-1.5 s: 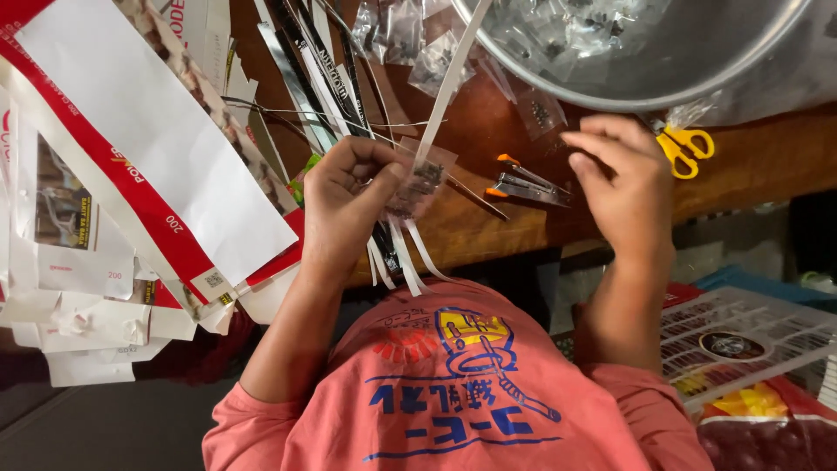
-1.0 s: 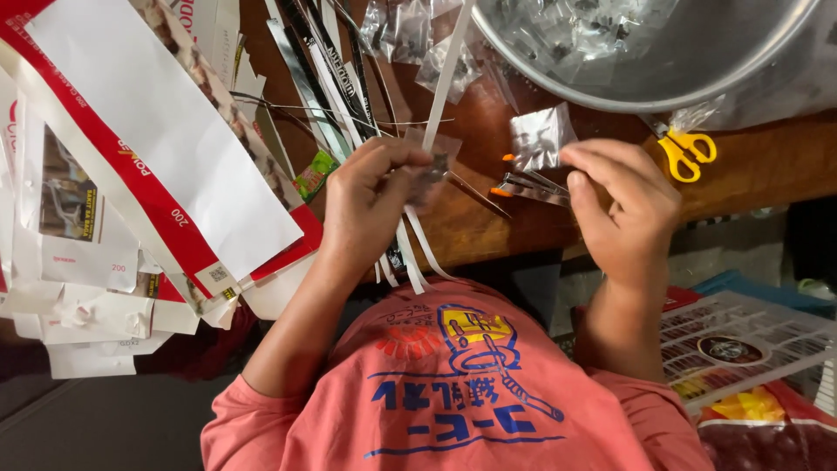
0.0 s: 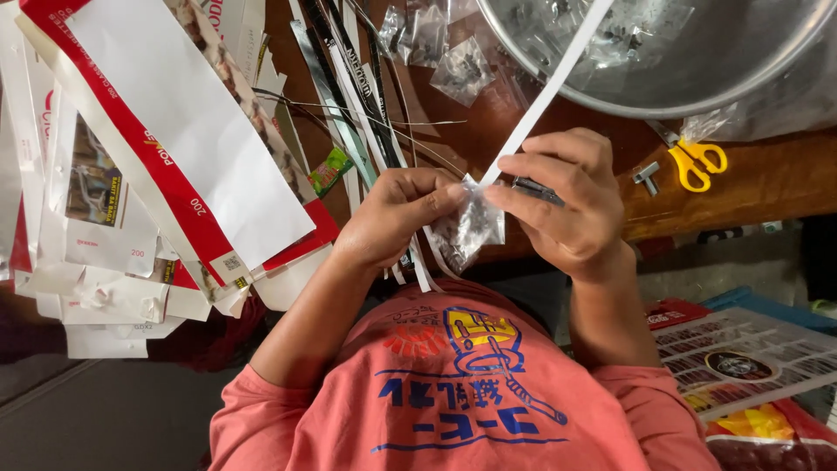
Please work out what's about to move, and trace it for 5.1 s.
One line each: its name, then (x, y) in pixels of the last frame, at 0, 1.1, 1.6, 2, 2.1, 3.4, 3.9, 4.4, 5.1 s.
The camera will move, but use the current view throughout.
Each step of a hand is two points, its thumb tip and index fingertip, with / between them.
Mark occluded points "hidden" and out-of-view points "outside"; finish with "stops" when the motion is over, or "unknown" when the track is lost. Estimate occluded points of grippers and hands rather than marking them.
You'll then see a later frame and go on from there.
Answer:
white paper strip with stapled packets: (468, 209) (475, 190) (478, 192) (476, 189) (475, 189) (472, 191) (472, 191) (473, 191) (474, 199)
small clear packet of dark bits: (479, 213) (483, 187) (479, 194) (478, 190) (478, 190) (477, 189) (478, 188) (482, 189) (487, 193)
left hand: (462, 190)/(460, 209) (467, 201)/(474, 142) (460, 177)/(463, 169) (457, 173)/(460, 166) (456, 175)/(462, 167) (454, 178)/(459, 170) (458, 173)/(460, 166) (459, 177)/(461, 170) (458, 182)/(465, 174)
right hand: (495, 186)/(486, 193) (506, 162)/(502, 175) (501, 175)/(502, 185) (517, 160)/(501, 177) (510, 166)/(500, 178) (497, 174)/(499, 176) (503, 174)/(498, 175) (501, 167)/(504, 172) (497, 170)/(509, 176)

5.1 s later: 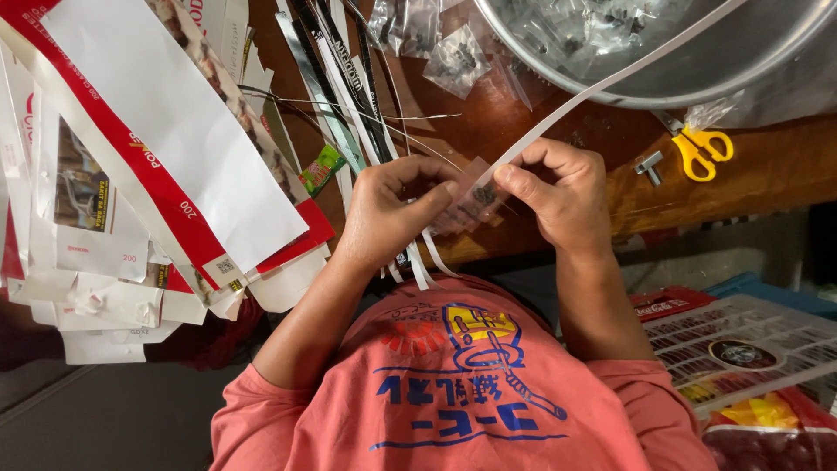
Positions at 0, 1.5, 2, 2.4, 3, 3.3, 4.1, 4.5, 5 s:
white paper strip with stapled packets: (468, 199) (473, 193) (478, 192) (479, 189) (481, 182) (472, 188) (429, 151) (421, 145) (408, 138)
small orange and metal stapler: hidden (560, 153) (527, 183) (521, 184) (516, 188) (514, 175) (527, 163) (542, 162) (542, 162)
small clear packet of dark bits: (481, 192) (484, 188) (483, 189) (483, 187) (477, 178) (473, 173) (422, 124) (415, 118) (396, 106)
left hand: (451, 182)/(458, 172) (457, 177)/(459, 170) (465, 183)/(465, 174) (470, 184)/(469, 175) (499, 197)/(487, 166) (487, 194)/(483, 134) (386, 123)/(401, 107) (376, 134)/(388, 91) (382, 130)/(370, 84)
right hand: (492, 168)/(505, 174) (550, 184)/(555, 150) (526, 207)/(521, 168) (515, 200)/(514, 176) (502, 200)/(510, 173) (506, 189)/(511, 156) (520, 194)/(524, 177) (459, 205)/(462, 175) (513, 203)/(484, 211)

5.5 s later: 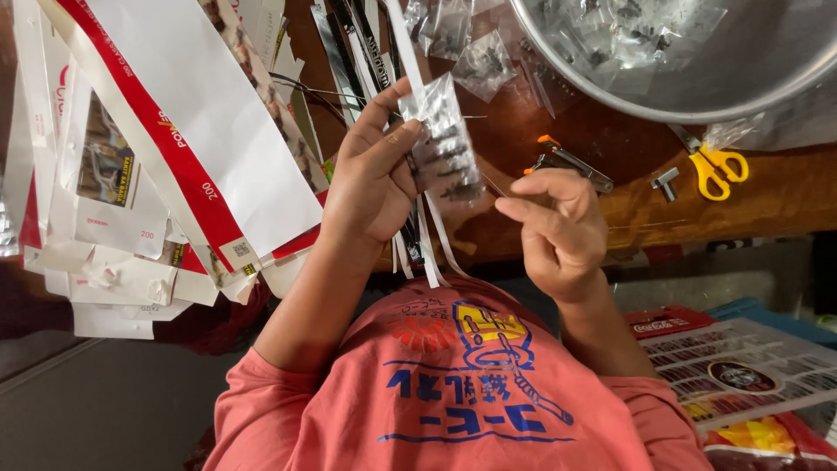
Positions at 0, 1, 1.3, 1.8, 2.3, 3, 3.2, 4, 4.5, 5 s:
white paper strip with stapled packets: (441, 135) (452, 144) (452, 144) (450, 144) (454, 147) (457, 153) (459, 155) (448, 181) (457, 177) (472, 170)
small clear packet of dark bits: (433, 105) (440, 113) (442, 114) (441, 112) (446, 118) (453, 130) (457, 134) hidden hidden hidden
small clear packet of dark bits: (547, 84) (547, 84) (547, 84) (547, 84) (547, 84) (547, 84) (547, 84) (547, 84) (553, 94) (523, 178)
left hand: (412, 127)/(410, 85) (420, 136)/(414, 87) (423, 135)/(414, 84) (425, 134)/(409, 77) (435, 142)/(415, 79) (443, 149)/(427, 87) (446, 151)/(432, 88) (436, 148)/(444, 119) (458, 177)/(453, 101) (463, 179)/(492, 177)
right hand: (534, 200)/(504, 206) (521, 216)/(491, 204) (525, 221)/(499, 217) (517, 217)/(492, 203) (527, 211)/(488, 185) (527, 194)/(488, 183) (531, 197)/(492, 181) (623, 157)/(609, 129) (547, 145)/(557, 118) (571, 181)/(564, 173)

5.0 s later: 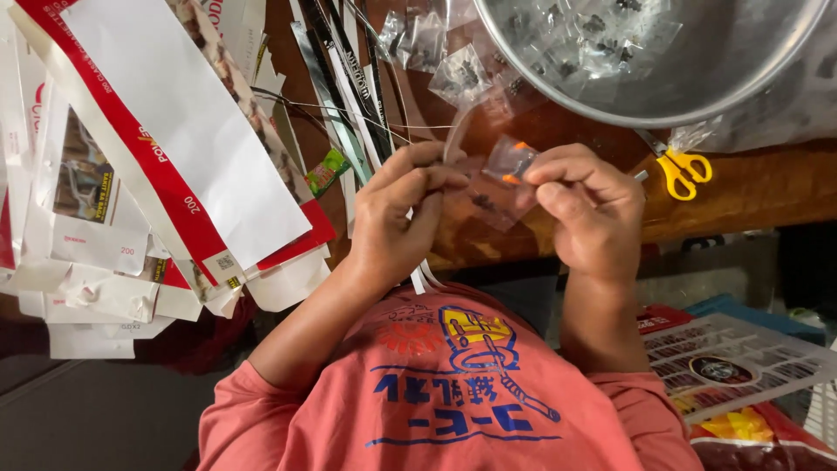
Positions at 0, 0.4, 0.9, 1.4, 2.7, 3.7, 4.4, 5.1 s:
white paper strip with stapled packets: (451, 177) (451, 175) (453, 178) (461, 207) (466, 192) (469, 189) (474, 197) (485, 196)
small clear packet of dark bits: (501, 183) (487, 183) (485, 182) (469, 196) (485, 186) (474, 193) (474, 200) (488, 198)
left hand: (443, 185)/(470, 182) (456, 184)/(466, 177) (461, 182)/(473, 178) (454, 188)/(474, 174) (463, 192)/(465, 185) (452, 192)/(457, 156) (454, 187)/(445, 137) (470, 198)/(476, 177)
right hand: (545, 185)/(539, 177) (500, 204)/(511, 167) (513, 188)/(518, 169) (550, 168)/(548, 171) (520, 180)/(511, 157) (507, 174)/(512, 172) (496, 177)/(499, 176) (511, 170)/(516, 181)

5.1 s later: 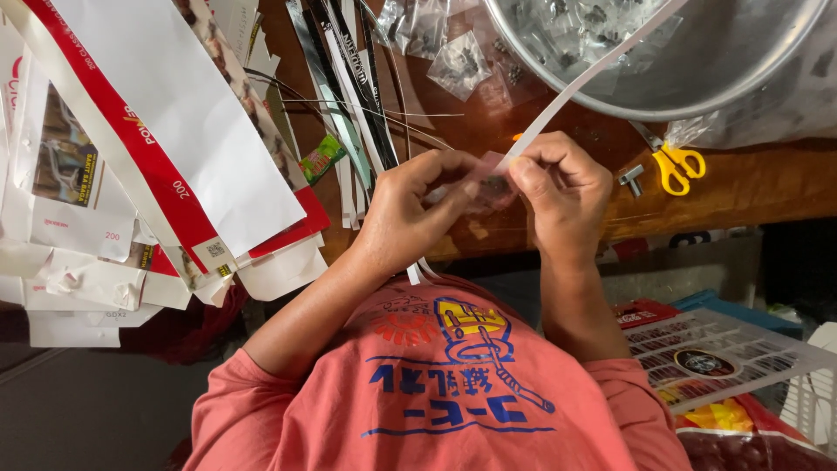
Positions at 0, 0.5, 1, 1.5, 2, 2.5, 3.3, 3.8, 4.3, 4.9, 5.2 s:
white paper strip with stapled packets: (487, 183) (488, 187) (489, 190) (485, 187) (492, 196) (484, 190) (466, 171) (488, 188) (498, 197) (495, 189) (484, 180)
small orange and metal stapler: (527, 154) (527, 154) (527, 154) (527, 154) hidden hidden (552, 156) (555, 189) (544, 199) (532, 187) (546, 187)
small clear packet of dark bits: (490, 184) (492, 186) (491, 188) (492, 184) (496, 192) (491, 187) (478, 165) (497, 186) (503, 195) (496, 180) (493, 173)
left hand: (472, 184)/(479, 163) (474, 179)/(480, 170) (480, 186)/(484, 172) (475, 178)/(478, 171) (477, 183)/(480, 179) (468, 175)/(471, 165) (450, 159)/(453, 149) (476, 185)/(477, 178) (488, 194)/(486, 191) (485, 192)/(483, 186) (467, 175)/(470, 161)
right hand: (514, 157)/(518, 168) (509, 165)/(511, 174) (507, 164)/(517, 181) (539, 141)/(508, 151) (500, 174)/(509, 174) (521, 166)/(509, 165) (537, 171)/(555, 143) (530, 205)/(558, 154) (517, 215)/(539, 178) (510, 190)/(522, 170) (535, 198)/(551, 168)

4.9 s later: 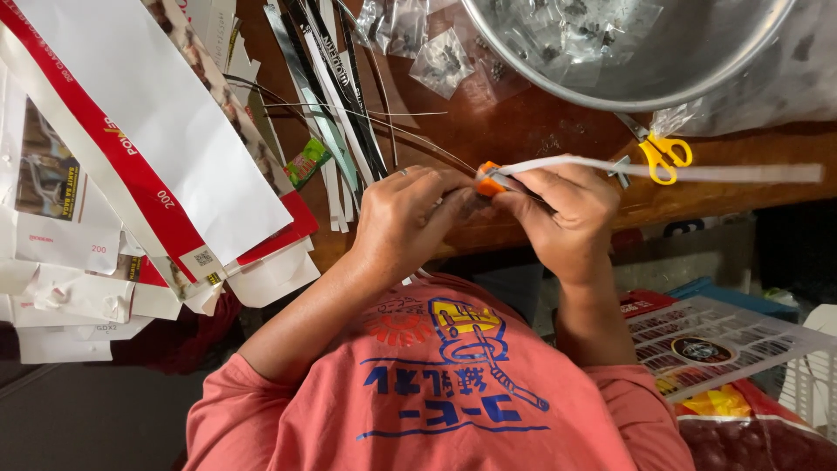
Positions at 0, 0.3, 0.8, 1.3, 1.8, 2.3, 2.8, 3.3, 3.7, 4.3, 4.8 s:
white paper strip with stapled packets: (477, 187) (467, 178) (360, 62) (377, 47) (396, 85) (409, 84) (423, 95) (435, 121) (440, 130) (301, 130) (338, 132)
small orange and metal stapler: (510, 184) (527, 183) (542, 159) (495, 172) (495, 172) (495, 172) (495, 172) (495, 172) (495, 172) hidden hidden
small clear packet of dark bits: (478, 179) (475, 172) (342, 9) outside (370, 19) (389, 34) (412, 55) (433, 85) (444, 100) (283, 94) (342, 119)
small clear packet of dark bits: (483, 88) (483, 88) (483, 88) (483, 88) (483, 88) (483, 88) (483, 88) (483, 88) (483, 88) (483, 88) (461, 142)
left hand: (468, 191)/(466, 185) (449, 174)/(451, 160) (313, 50)/(321, 59) (312, 13)/(321, 25) (346, 57)/(352, 64) (362, 59)/(365, 69) (380, 80)/(381, 87) (397, 95)/(400, 99) (413, 106)/(414, 105) (242, 110)/(243, 109) (293, 134)/(305, 128)
right hand: (492, 188)/(503, 167) (519, 195)/(533, 164) (527, 170)/(555, 137) (486, 179)/(476, 179) (497, 162)/(442, 174) (501, 168)/(438, 175) (496, 167)/(441, 172) (497, 168)/(440, 161) (515, 158)/(458, 151) (497, 144)/(480, 124) (494, 176)/(481, 152)

